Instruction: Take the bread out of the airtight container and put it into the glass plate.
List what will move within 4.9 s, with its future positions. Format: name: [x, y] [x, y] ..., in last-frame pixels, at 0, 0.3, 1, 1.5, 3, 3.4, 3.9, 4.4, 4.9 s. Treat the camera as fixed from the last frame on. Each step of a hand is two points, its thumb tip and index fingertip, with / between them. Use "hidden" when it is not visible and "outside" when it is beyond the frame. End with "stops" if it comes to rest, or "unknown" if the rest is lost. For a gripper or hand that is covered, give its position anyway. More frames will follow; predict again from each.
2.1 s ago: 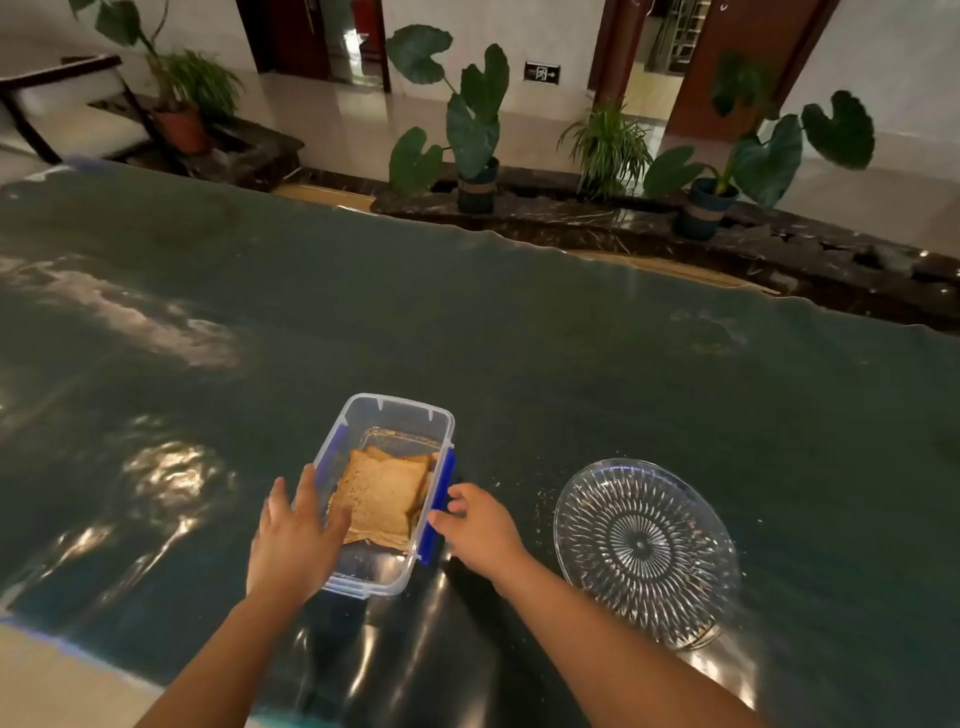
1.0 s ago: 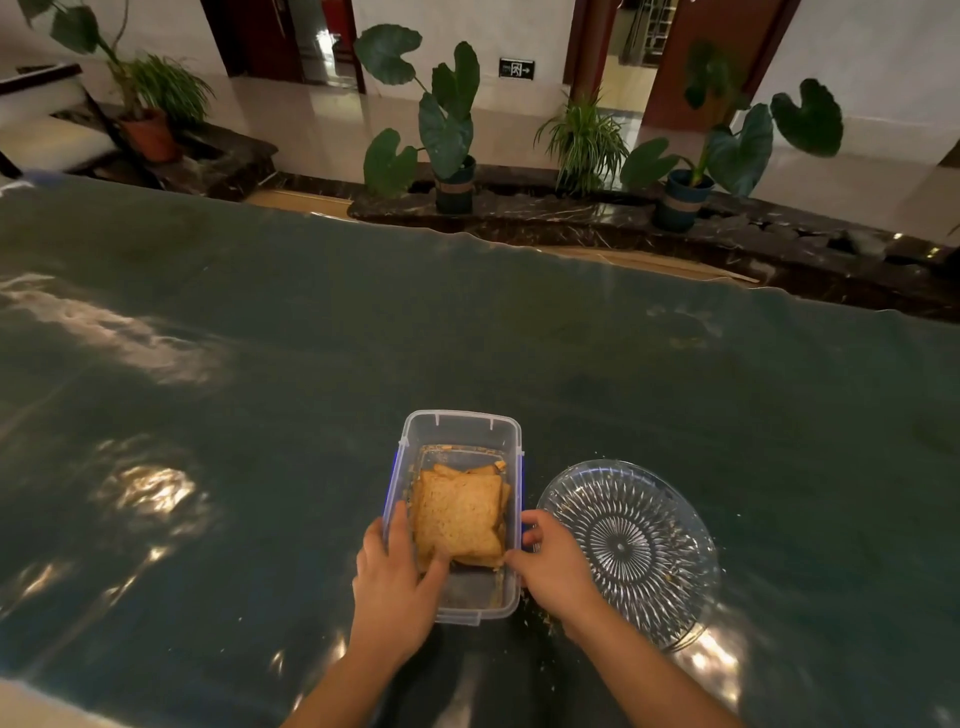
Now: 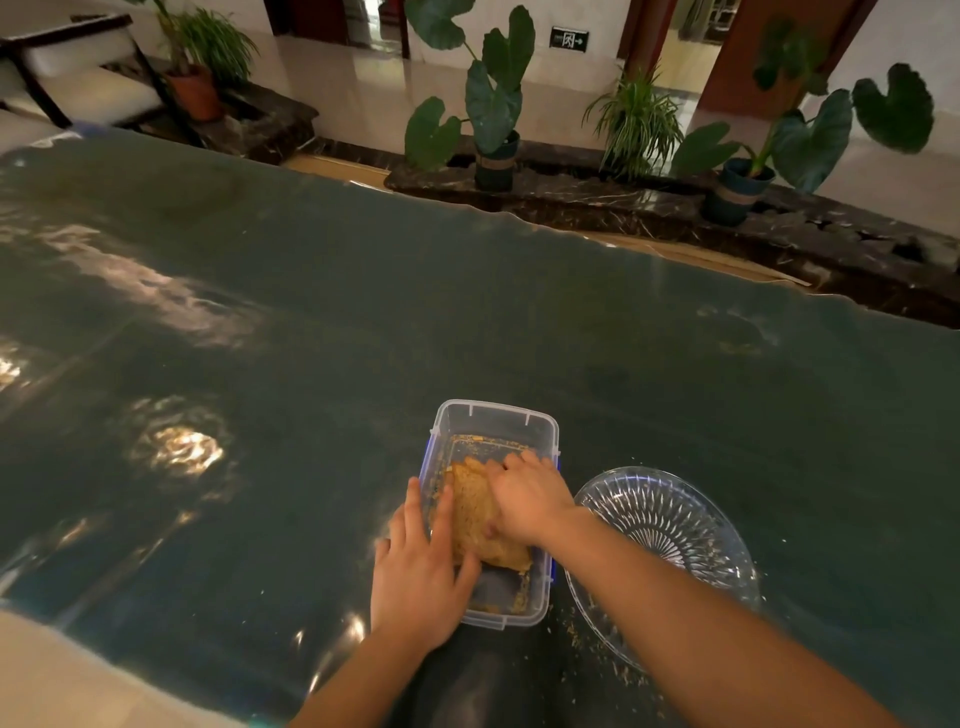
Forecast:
clear plastic container with blue clips: [489, 512] [489, 512] [489, 512] [489, 512] [489, 512] [489, 512] [489, 512] [490, 508] [465, 500]
speckled bread slice: [483, 515] [484, 519] [561, 489] [652, 562] [668, 580] stops
torn bread slices: hidden hidden [488, 518] [488, 518] [488, 541] [553, 486] [659, 562] [659, 564] [643, 567]
left hand: [474, 547]/[447, 488] [472, 551]/[446, 498] [477, 544]/[438, 488] [478, 547]/[444, 488] [469, 547]/[445, 494] [471, 548]/[444, 493] [471, 534]/[443, 477] [417, 512]/[439, 458] [406, 491]/[420, 445]
right hand: [484, 529]/[495, 469] [483, 535]/[493, 473] [572, 491]/[593, 460] [659, 570]/[684, 545] [474, 521]/[485, 489] [550, 475]/[585, 455] [660, 557]/[685, 538] [679, 558]/[693, 543] [669, 563]/[680, 554]

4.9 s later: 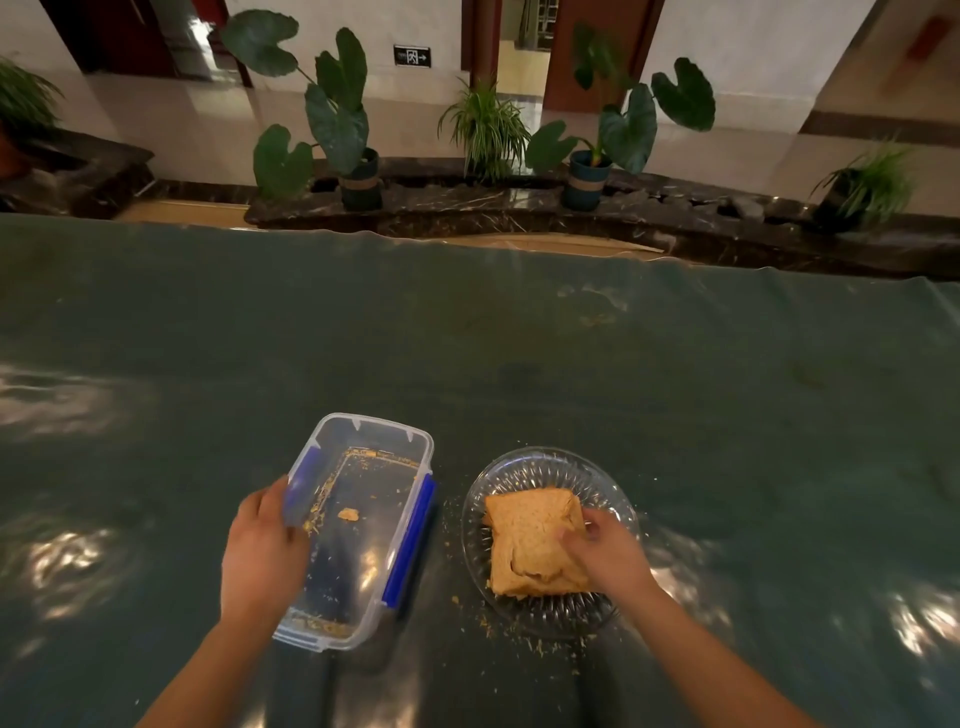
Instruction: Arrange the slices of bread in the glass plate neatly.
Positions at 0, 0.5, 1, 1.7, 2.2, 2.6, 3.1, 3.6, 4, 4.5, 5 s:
clear plastic container with blue clips: [354, 528] [333, 528] stops
speckled bread slice: [556, 545] [556, 545] [556, 545] [556, 545] [556, 545] [556, 545] [556, 545] [556, 545] [554, 546] [564, 563] [566, 567]
torn bread slices: [535, 540] [546, 539] [553, 533] [557, 533] [537, 532] [541, 529] [520, 497] [521, 481] [521, 485] [538, 496] [540, 494]
golden bread slices: hidden hidden hidden [595, 533] [592, 522] [581, 501] [581, 473] [586, 471] stops
left hand: [285, 538]/[293, 486] [517, 532]/[498, 496] [522, 533]/[499, 509] [521, 530]/[513, 510] [497, 524]/[492, 506] [503, 524]/[503, 508] [484, 492]/[480, 481] [484, 491]/[483, 472] [476, 495]/[472, 475] [495, 509]/[486, 481] [503, 529]/[482, 498]
right hand: [557, 529]/[569, 518] [580, 524]/[572, 542] [584, 534]/[579, 540] [581, 537]/[588, 527] [597, 507]/[597, 491] [590, 481]/[589, 468] [603, 464]/[603, 452] [600, 516]/[603, 512] [567, 545]/[580, 548] [586, 571]/[597, 571] [606, 498]/[616, 515]

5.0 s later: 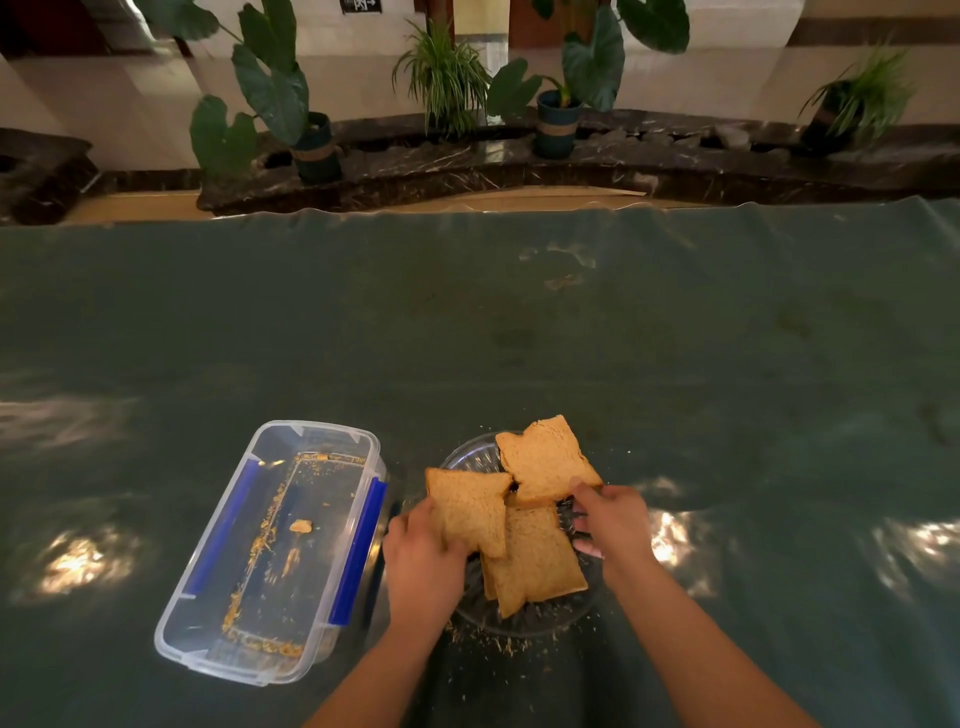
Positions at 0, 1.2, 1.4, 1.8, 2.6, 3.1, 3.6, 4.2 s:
speckled bread slice: [535, 557] [532, 563] [534, 567] [539, 578] [555, 533] [509, 463] [520, 475] [520, 475]
torn bread slices: [468, 510] [469, 524] [469, 524] [469, 524] [469, 524] [469, 524] [477, 522] [474, 530]
pale bread slice: hidden hidden hidden hidden hidden [472, 429] [481, 446] [481, 446]
left hand: [461, 529]/[438, 497] [490, 582]/[497, 566] [492, 576]/[506, 571] [482, 560]/[488, 564] [504, 545]/[510, 530] [461, 469]/[452, 456] [453, 504]/[449, 482] [447, 516]/[450, 518]
right hand: [573, 482]/[587, 496] [547, 543]/[565, 546] [546, 556]/[566, 558] [555, 573]/[570, 571] [577, 523]/[592, 519] [535, 473]/[543, 464] [585, 469]/[586, 453] [569, 495]/[582, 477]

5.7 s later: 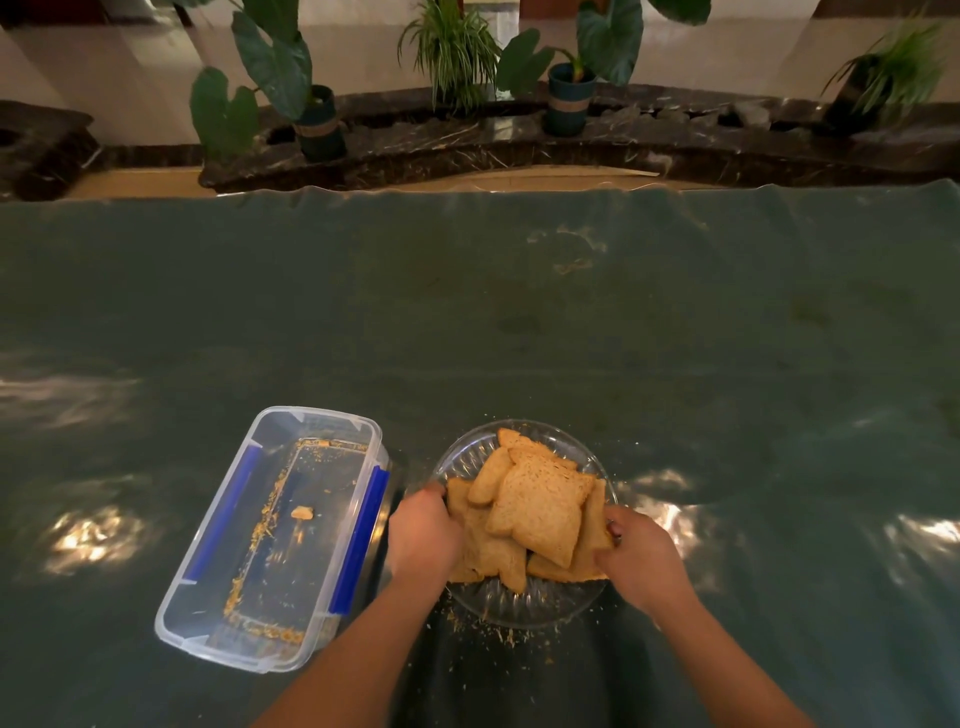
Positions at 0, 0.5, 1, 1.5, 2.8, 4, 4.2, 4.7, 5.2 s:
speckled bread slice: [540, 507] [540, 507] [540, 507] [540, 507] [541, 535] [522, 569] stops
torn bread slices: [480, 537] [475, 526] [475, 519] [473, 518] [451, 520] stops
golden bread slices: [583, 537] [576, 505] [569, 508] [572, 515] [579, 504] stops
left hand: [452, 503]/[458, 508] [448, 495]/[449, 494] [453, 486]/[451, 485] [454, 488]/[441, 470] [480, 487]/[475, 465] [482, 559]/[484, 525] [479, 553]/[476, 514] [497, 523]/[502, 506] [484, 538]/[480, 503]
right hand: [603, 551]/[595, 539] [586, 502]/[583, 475] [572, 498]/[569, 485] [594, 503]/[592, 484] [561, 551]/[561, 540] [553, 562]/[560, 535] [556, 551]/[562, 525] [547, 487]/[548, 491] [569, 534]/[567, 543]

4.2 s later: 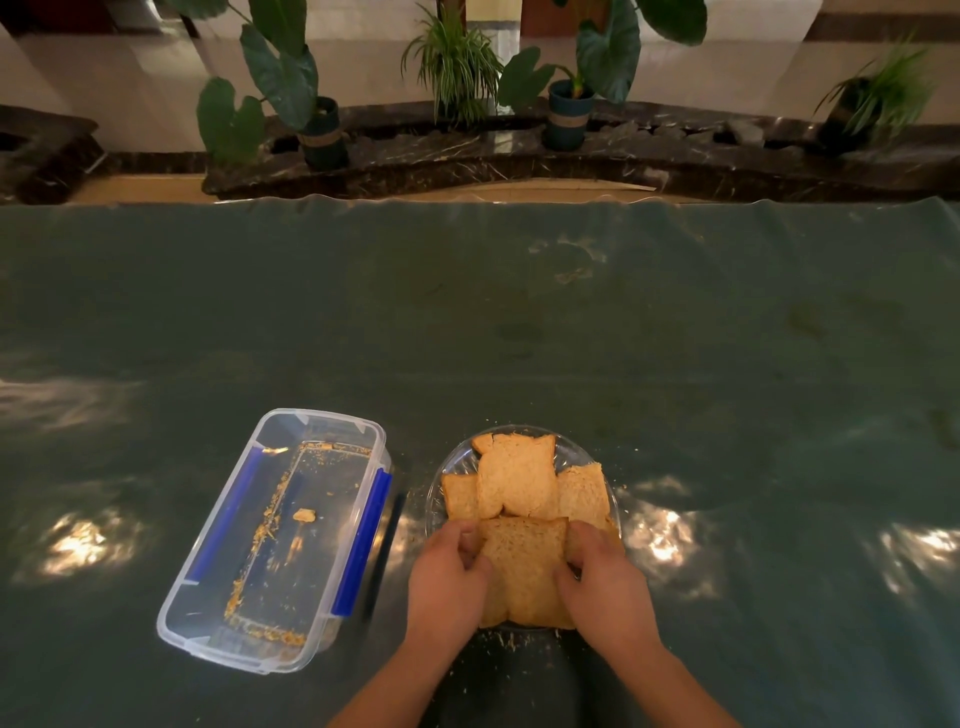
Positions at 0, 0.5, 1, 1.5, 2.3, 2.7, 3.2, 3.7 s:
left hand: [481, 555]/[478, 517] [499, 526]/[504, 509] [486, 541]/[482, 506] [488, 554]/[481, 517] [466, 564]/[445, 517] [455, 554]/[440, 517] [473, 572]/[441, 522] [470, 572]/[432, 514]
right hand: [558, 554]/[564, 528] [548, 490]/[549, 495] [570, 538]/[568, 547] [564, 537]/[555, 517] [603, 560]/[609, 527] [593, 565]/[600, 537] stops

